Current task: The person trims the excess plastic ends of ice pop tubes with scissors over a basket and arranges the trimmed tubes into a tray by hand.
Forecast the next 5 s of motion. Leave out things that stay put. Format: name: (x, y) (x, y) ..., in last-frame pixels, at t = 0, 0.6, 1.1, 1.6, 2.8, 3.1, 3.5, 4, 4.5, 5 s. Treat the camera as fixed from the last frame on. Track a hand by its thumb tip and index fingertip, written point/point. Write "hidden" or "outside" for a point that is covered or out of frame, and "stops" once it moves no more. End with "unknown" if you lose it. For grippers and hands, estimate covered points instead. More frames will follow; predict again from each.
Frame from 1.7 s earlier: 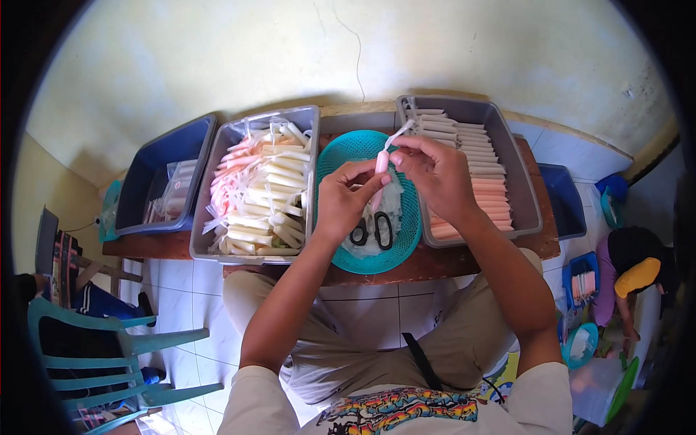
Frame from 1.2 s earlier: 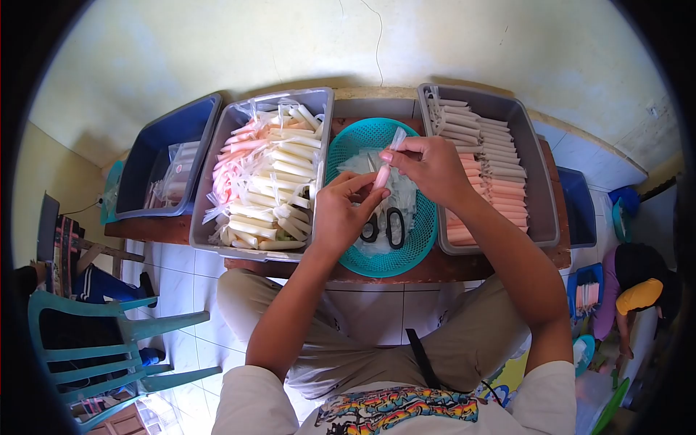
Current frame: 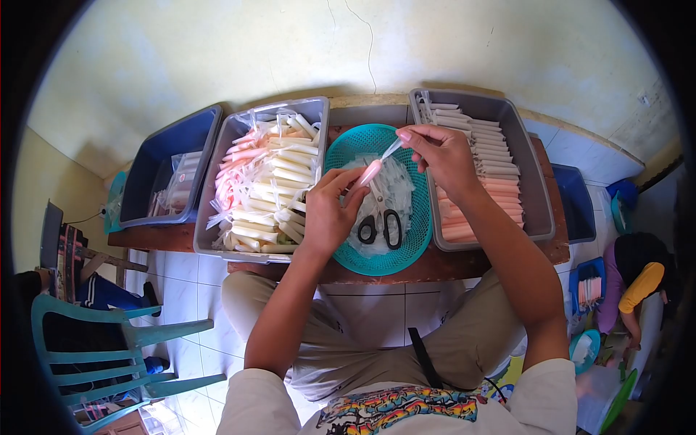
pink ice pop tube: (363, 181) (331, 169) (333, 175) (322, 172) (335, 177) stops
black-handled scissors: (380, 212) (380, 212) (376, 202) (387, 198) (386, 199) (389, 201) (387, 203) (386, 206) (384, 207) (371, 215)
left hand: (368, 190)/(367, 168) (332, 179)/(332, 159) (332, 181)/(330, 162) (321, 179)/(318, 160) (334, 184)/(334, 165) (337, 190)/(339, 170) (336, 191)/(339, 171) (335, 190)/(338, 172) (336, 186)/(338, 168) (337, 189)/(335, 167)
right hand: (401, 134)/(397, 135) (389, 144)/(387, 139) (370, 230)/(380, 201) (385, 222)/(394, 183) (375, 238)/(373, 175) (376, 237)/(376, 176) (375, 237)/(377, 181) (370, 235)/(375, 187) (364, 228)/(378, 186) (359, 230)/(370, 191)

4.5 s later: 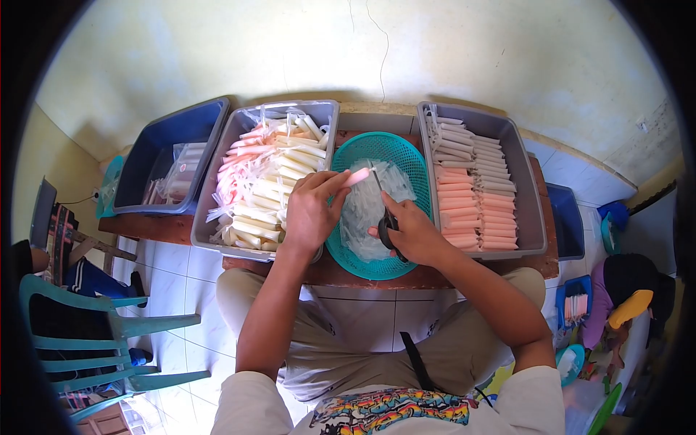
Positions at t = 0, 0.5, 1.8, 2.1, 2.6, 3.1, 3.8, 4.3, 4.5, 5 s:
pink ice pop tube: (348, 183) (347, 184) (370, 190) (394, 190) (471, 191) (499, 193) (496, 200) stops
black-handled scissors: (387, 213) (371, 221) (375, 215) stops
left hand: (344, 189)/(348, 172) (346, 192)/(346, 171) (374, 199)/(364, 154) (391, 196)/(387, 160) (463, 195)/(459, 178) (490, 196)/(496, 186) (488, 213)/(492, 205) (488, 221)/(489, 210) stops
right hand: (368, 232)/(383, 193) (359, 235)/(372, 197) (377, 216)/(386, 194) (402, 209)/(410, 192) (480, 203)/(483, 188) (510, 196)/(512, 189) (513, 205)/(509, 204) (510, 206)/(508, 203) stops

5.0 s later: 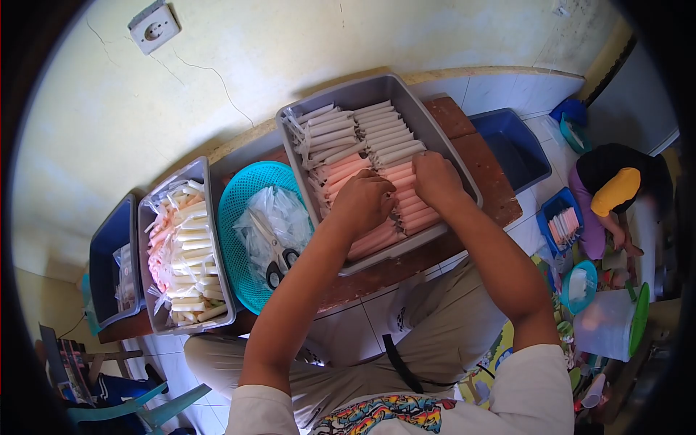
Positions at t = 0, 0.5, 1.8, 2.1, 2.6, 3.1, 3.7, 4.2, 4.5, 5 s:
pink ice pop tube: hidden hidden (360, 192) (361, 193) (362, 181) (314, 179) (254, 217) (237, 238) (237, 236) (226, 236)
left hand: (391, 202)/(393, 190) (381, 184)/(382, 177) (346, 213)/(344, 206) (347, 210)/(345, 202) (351, 192)/(351, 176) (316, 184)/(311, 169) (259, 226)/(253, 207) (241, 248)/(234, 231) (237, 246)/(230, 228) (230, 246)/(222, 233)
right hand: (422, 173)/(420, 167) (409, 175)/(411, 163) (376, 199)/(373, 187) (375, 196)/(374, 186) (385, 179)/(382, 169) (331, 199)/(331, 186) (247, 203)/(245, 189) (233, 202)/(240, 199) (238, 193)/(246, 196) (234, 218)/(245, 216)

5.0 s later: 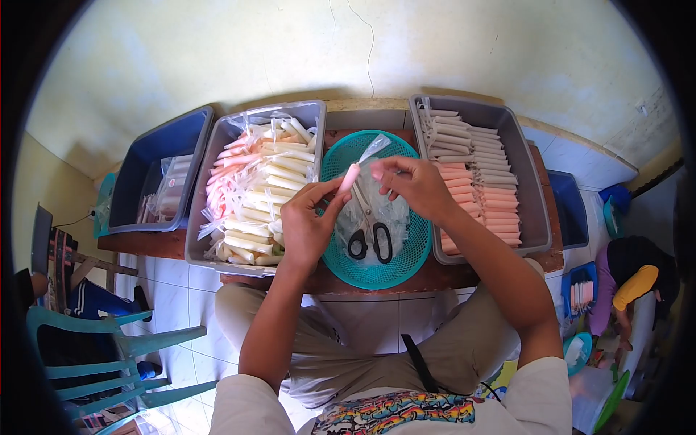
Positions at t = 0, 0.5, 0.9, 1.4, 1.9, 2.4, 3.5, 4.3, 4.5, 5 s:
black-handled scissors: (368, 223) (366, 220) (371, 214) (391, 200) (405, 215) (400, 212) (394, 217) (392, 216) (392, 217) (389, 204)
left hand: (347, 197)/(343, 181) (344, 195)/(338, 177) (342, 194)/(337, 180) (351, 188)/(345, 176) (350, 184)/(344, 172) (354, 195)/(349, 180) (350, 202)/(347, 186) unknown
right hand: (373, 171)/(372, 174) (357, 248)/(371, 214) (367, 243)/(380, 206) (388, 238)/(395, 184) (392, 257)/(402, 192) (385, 254)/(394, 186) (376, 253)/(392, 198) (375, 253)/(389, 198) (376, 251)/(387, 196) (366, 230)/(386, 187)

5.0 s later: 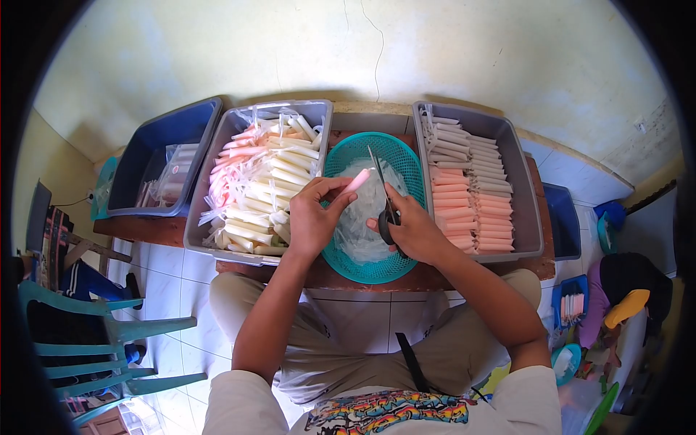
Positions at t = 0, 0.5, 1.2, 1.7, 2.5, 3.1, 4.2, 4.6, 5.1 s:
black-handled scissors: (388, 202) (377, 216) (371, 223) (377, 214) stops
pink ice pop tube: (351, 187) (355, 190) (359, 193) (383, 191) (488, 200) (495, 217) stops
left hand: (352, 196)/(347, 180) (355, 200)/(353, 183) (358, 201)/(358, 180) (380, 204)/(380, 167) (474, 197)/(471, 185) (480, 229)/(486, 213) (475, 239)/(483, 219) (473, 238)/(482, 222) (468, 226)/(485, 219)
right hand: (365, 225)/(386, 187) (378, 225)/(378, 191) (373, 233)/(377, 204) (396, 222)/(398, 191) (498, 204)/(498, 195) (511, 218)/(505, 215) (507, 212)/(504, 216) (500, 217)/(502, 215) (500, 218)/(504, 213)

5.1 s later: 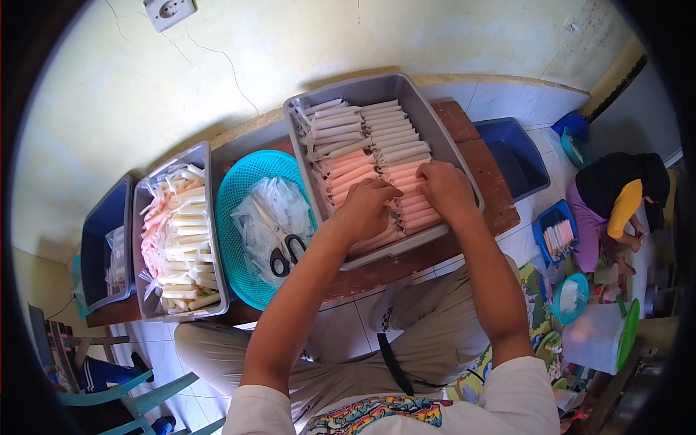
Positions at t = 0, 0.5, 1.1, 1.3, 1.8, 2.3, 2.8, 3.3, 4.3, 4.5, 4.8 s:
pink ice pop tube: hidden hidden (359, 191) (359, 191) (359, 191) (359, 192) (358, 190) (298, 198) (237, 228) (245, 222) (242, 222)
left hand: (382, 210)/(399, 195) (370, 181)/(386, 167) (347, 200)/(352, 185) (353, 204)/(360, 189) (341, 209)/(341, 212) (340, 209)/(342, 208) (351, 195)/(351, 182) (305, 185)/(298, 171) (261, 228)/(257, 207) stops
right hand: (421, 186)/(424, 178) (401, 177)/(403, 162) (377, 186)/(375, 166) (377, 191)/(374, 169) (381, 198)/(373, 191) (381, 198)/(375, 196) (379, 184)/(376, 178) (319, 204)/(318, 192) (250, 200)/(255, 195) (254, 194)/(264, 194) (256, 183)/(266, 185)

